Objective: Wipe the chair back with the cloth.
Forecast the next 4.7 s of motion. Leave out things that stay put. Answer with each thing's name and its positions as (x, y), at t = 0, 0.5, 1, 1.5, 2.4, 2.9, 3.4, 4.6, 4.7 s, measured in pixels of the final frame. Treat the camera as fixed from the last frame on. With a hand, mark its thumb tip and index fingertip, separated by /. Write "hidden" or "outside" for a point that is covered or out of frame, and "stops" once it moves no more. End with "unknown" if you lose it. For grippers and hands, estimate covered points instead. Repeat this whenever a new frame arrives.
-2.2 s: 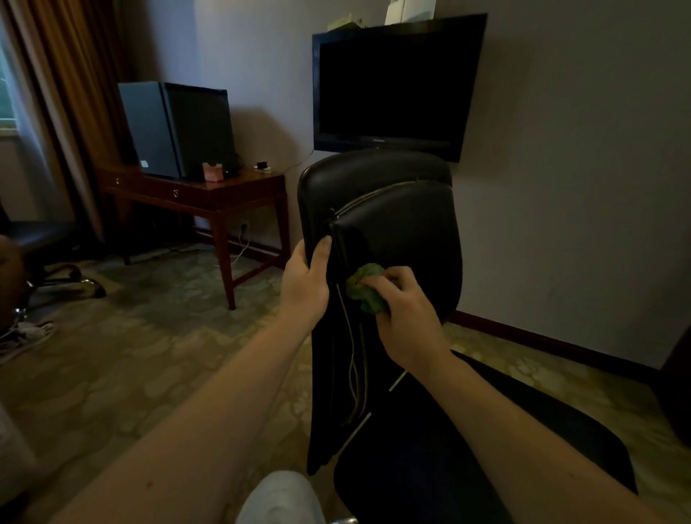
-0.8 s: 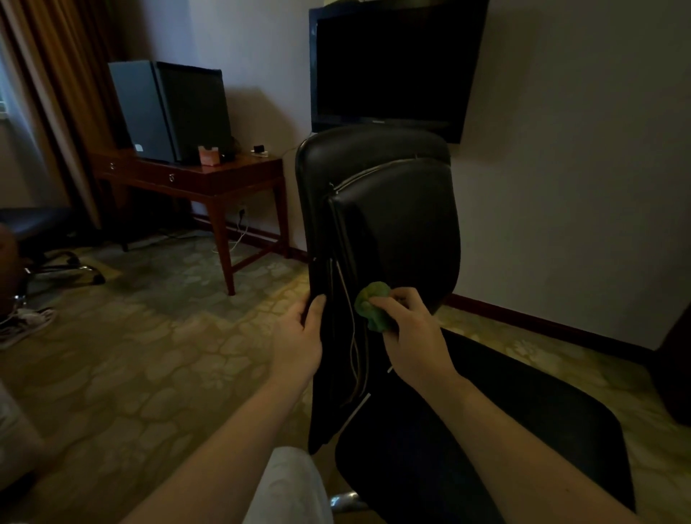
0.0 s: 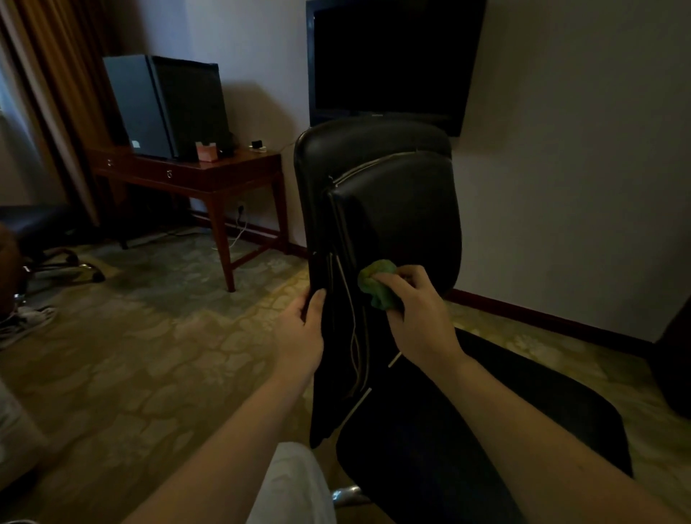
green cloth: (376, 283) (381, 306) (376, 325) (376, 323) (370, 295) (373, 292) (381, 316) (380, 312) (377, 322)
black leather office chair: (408, 255) (406, 271) (402, 281) (402, 282) (406, 263) (407, 262) (405, 278) stops
right hand: (388, 304)/(377, 274) (393, 326)/(381, 295) (389, 347)/(377, 319) (386, 344)/(377, 316) (383, 317)/(374, 286) (386, 313)/(376, 283) (394, 339)/(383, 310) (392, 335)/(383, 303) (388, 346)/(377, 314)

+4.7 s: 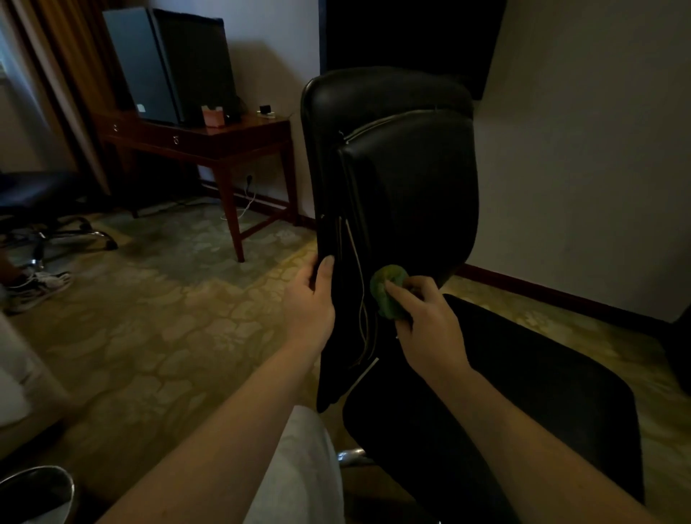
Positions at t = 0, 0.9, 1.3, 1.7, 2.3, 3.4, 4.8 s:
green cloth: (387, 291) (393, 328) (395, 334) (386, 273) (384, 282) (398, 291) (397, 354)
black leather office chair: (417, 248) (414, 260) (414, 261) (416, 243) (414, 244) (414, 249) (406, 283)
left hand: (327, 254)/(327, 249) (327, 256)/(328, 251) (331, 262)/(330, 256) (330, 264)/(331, 256) (328, 265)/(328, 256) (331, 271)/(328, 261) (338, 322)/(329, 302)
right hand: (397, 315)/(387, 282) (405, 353)/(395, 321) (405, 355)/(398, 322) (400, 297)/(396, 262) (394, 306)/(390, 274) (408, 315)/(405, 285) (400, 371)/(400, 333)

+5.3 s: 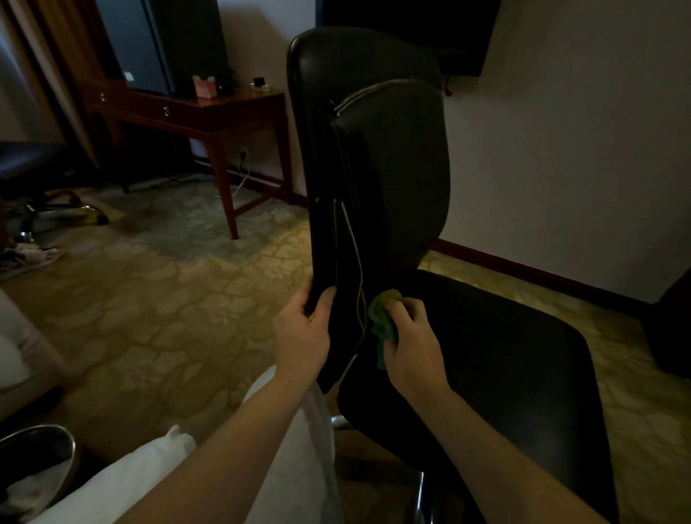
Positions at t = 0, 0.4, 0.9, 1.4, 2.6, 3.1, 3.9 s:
green cloth: (381, 316) (386, 291) (393, 298) (380, 330) (389, 311) (380, 342) (384, 296)
left hand: (328, 287)/(319, 268) (328, 286)/(318, 267) (329, 286)/(319, 267) (329, 294)/(317, 271) (330, 303)/(318, 281) stops
right hand: (384, 332)/(383, 301) (392, 311)/(391, 279) (397, 316)/(397, 286) (386, 346)/(385, 316) (394, 330)/(394, 295) (383, 358)/(384, 325) (388, 313)/(391, 279)

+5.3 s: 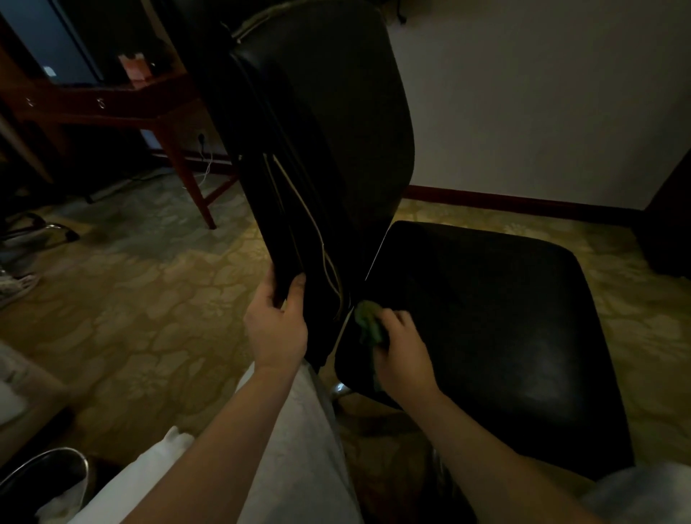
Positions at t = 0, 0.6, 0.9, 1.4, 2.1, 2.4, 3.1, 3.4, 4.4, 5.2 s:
green cloth: (368, 323) (371, 299) (358, 303) (359, 294) (355, 316) (364, 287) (362, 291) (361, 333) stops
left hand: (296, 273)/(278, 255) (296, 273)/(277, 255) (296, 273)/(278, 250) (297, 272)/(280, 248) (296, 274)/(279, 251) (297, 275)/(281, 251) (298, 275)/(279, 252) (297, 277)/(280, 253) (304, 292)/(281, 264) (306, 296)/(281, 267)
right hand: (375, 342)/(368, 311) (374, 316)/(373, 283) (362, 318)/(359, 287) (364, 311)/(362, 278) (361, 329)/(358, 299) (372, 299)/(370, 266) (366, 308)/(365, 275) (366, 343)/(360, 314) (363, 341)/(357, 325) (366, 342)/(362, 328)

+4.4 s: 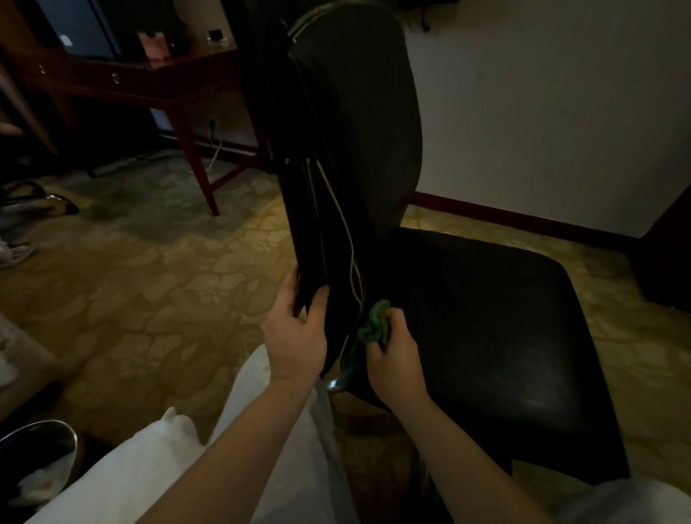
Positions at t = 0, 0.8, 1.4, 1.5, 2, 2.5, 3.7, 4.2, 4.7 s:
green cloth: (375, 328) (373, 332) (360, 339) (363, 339) (368, 336) (378, 206) (354, 189) (369, 210) (366, 189)
black leather office chair: (375, 232) (374, 233) (373, 235) (375, 235) (373, 235) (372, 252) (353, 247) (353, 259) (359, 242)
left hand: (320, 286)/(300, 257) (321, 290)/(299, 260) (322, 290)/(301, 259) (323, 291)/(299, 260) (323, 295)/(302, 262) (320, 252)/(313, 228) (308, 193)/(310, 170) (306, 199)/(307, 177) (307, 201)/(300, 174)
right hand: (370, 339)/(367, 323) (373, 341)/(371, 327) (353, 350)/(356, 327) (358, 349)/(360, 331) (363, 344)/(366, 331) (387, 229)/(376, 188) (365, 231)/(337, 173) (371, 237)/(349, 201) (370, 206)/(353, 183)

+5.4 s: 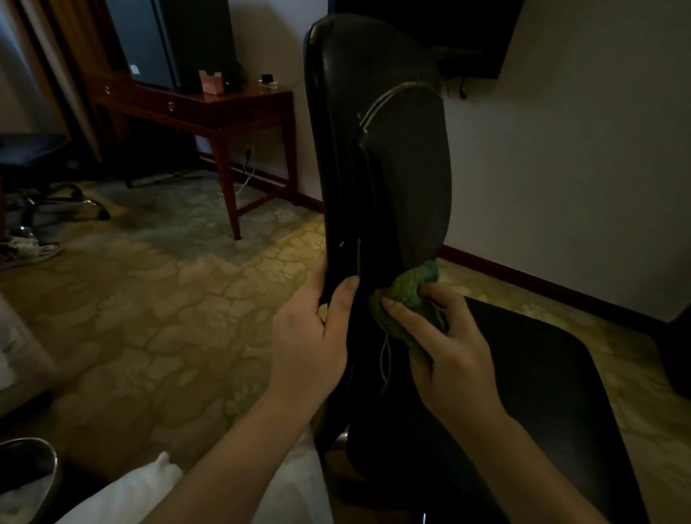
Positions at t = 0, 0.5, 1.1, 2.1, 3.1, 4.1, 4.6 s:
green cloth: (406, 301) (401, 288) (401, 300) (403, 293) (406, 294) (410, 293) (411, 311)
right hand: (409, 322)/(392, 294) (401, 310)/(387, 280) (399, 323)/(387, 291) (405, 320)/(387, 290) (409, 320)/(391, 290) (415, 318)/(398, 288) (415, 337)/(399, 304)

